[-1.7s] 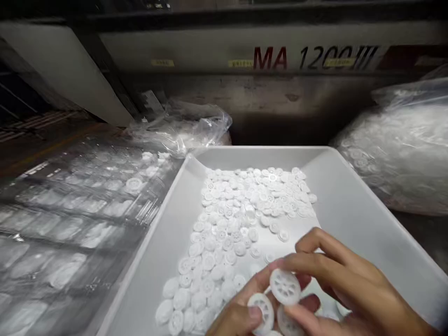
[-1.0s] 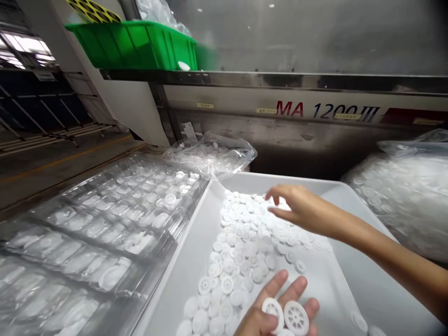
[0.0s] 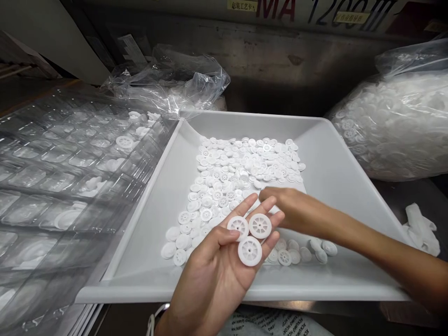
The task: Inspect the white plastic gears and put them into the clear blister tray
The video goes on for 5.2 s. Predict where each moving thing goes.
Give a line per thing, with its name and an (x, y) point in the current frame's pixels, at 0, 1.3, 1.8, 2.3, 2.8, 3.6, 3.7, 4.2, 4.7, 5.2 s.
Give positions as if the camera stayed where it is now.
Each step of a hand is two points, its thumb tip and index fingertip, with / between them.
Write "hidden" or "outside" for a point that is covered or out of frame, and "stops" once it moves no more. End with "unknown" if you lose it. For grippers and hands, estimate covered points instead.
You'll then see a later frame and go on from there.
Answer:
left hand: (246, 228)/(252, 196) (250, 226)/(254, 200) (247, 227)/(252, 201) (248, 234)/(252, 199) (258, 251)/(256, 191) (242, 220)/(252, 194) (245, 224)/(252, 194) (249, 232)/(253, 196) (253, 238)/(253, 193) (237, 217)/(252, 190)

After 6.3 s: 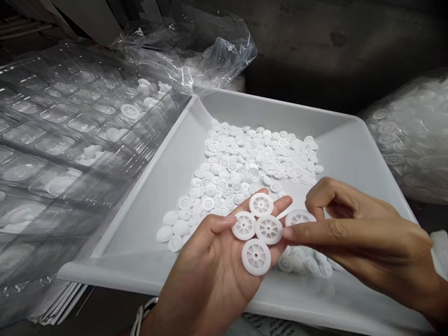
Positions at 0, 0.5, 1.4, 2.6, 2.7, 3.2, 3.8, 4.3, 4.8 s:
handful of white plastic gears: (257, 232) (254, 232) (254, 232) (245, 222) (250, 222) (249, 223) (252, 229) stops
white spoked plastic gear: (300, 222) (283, 213) (284, 213) hidden hidden hidden hidden hidden hidden
left hand: (245, 208)/(267, 191) (244, 214)/(263, 189) (242, 207)/(265, 184) (237, 211)/(246, 188) (240, 212)/(246, 188) (232, 207)/(254, 185) (229, 205)/(256, 188) (230, 208)/(252, 190) (235, 214)/(255, 192)
right hand: (300, 232)/(282, 239) (288, 229)/(286, 221) (287, 235)/(289, 196) (343, 229)/(331, 193) (320, 254)/(305, 221) (292, 271)/(285, 256) (287, 265)/(288, 262) (294, 259)/(289, 252) (289, 253)/(290, 247)

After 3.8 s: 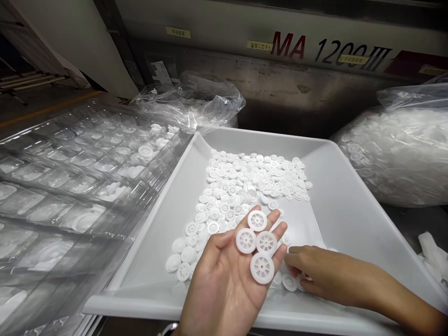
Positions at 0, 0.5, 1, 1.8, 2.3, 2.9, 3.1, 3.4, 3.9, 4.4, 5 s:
left hand: (237, 224)/(258, 208) (239, 227)/(254, 210) (243, 232)/(257, 212) (243, 234)/(254, 214) (238, 224)/(257, 210) (240, 228)/(255, 212) stops
right hand: (297, 285)/(297, 282) (303, 278)/(296, 271) (297, 272)/(297, 266) (299, 269)/(295, 265) (298, 268)/(296, 266) (297, 267)/(296, 266) (298, 266)/(295, 264) (298, 266)/(292, 263) (298, 265)/(292, 262) stops

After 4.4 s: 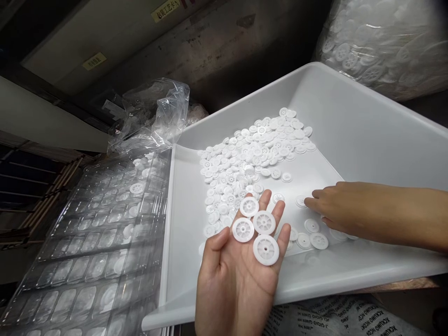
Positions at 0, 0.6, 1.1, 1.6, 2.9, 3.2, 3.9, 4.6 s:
handful of white plastic gears: (255, 228) (255, 227) (254, 226) (254, 227) (258, 225) (290, 233) (309, 237) (319, 234)
left hand: (232, 222)/(251, 194) (232, 222)/(251, 194) (230, 222)/(245, 193) (233, 222)/(246, 192) (232, 226)/(223, 186) unknown
right hand: (326, 215)/(320, 217) (329, 216)/(319, 217) (329, 215)/(319, 220) (329, 213)/(321, 219) (292, 184)/(266, 154) (297, 193)/(258, 172) (353, 192)/(304, 154) (360, 195)/(292, 155)

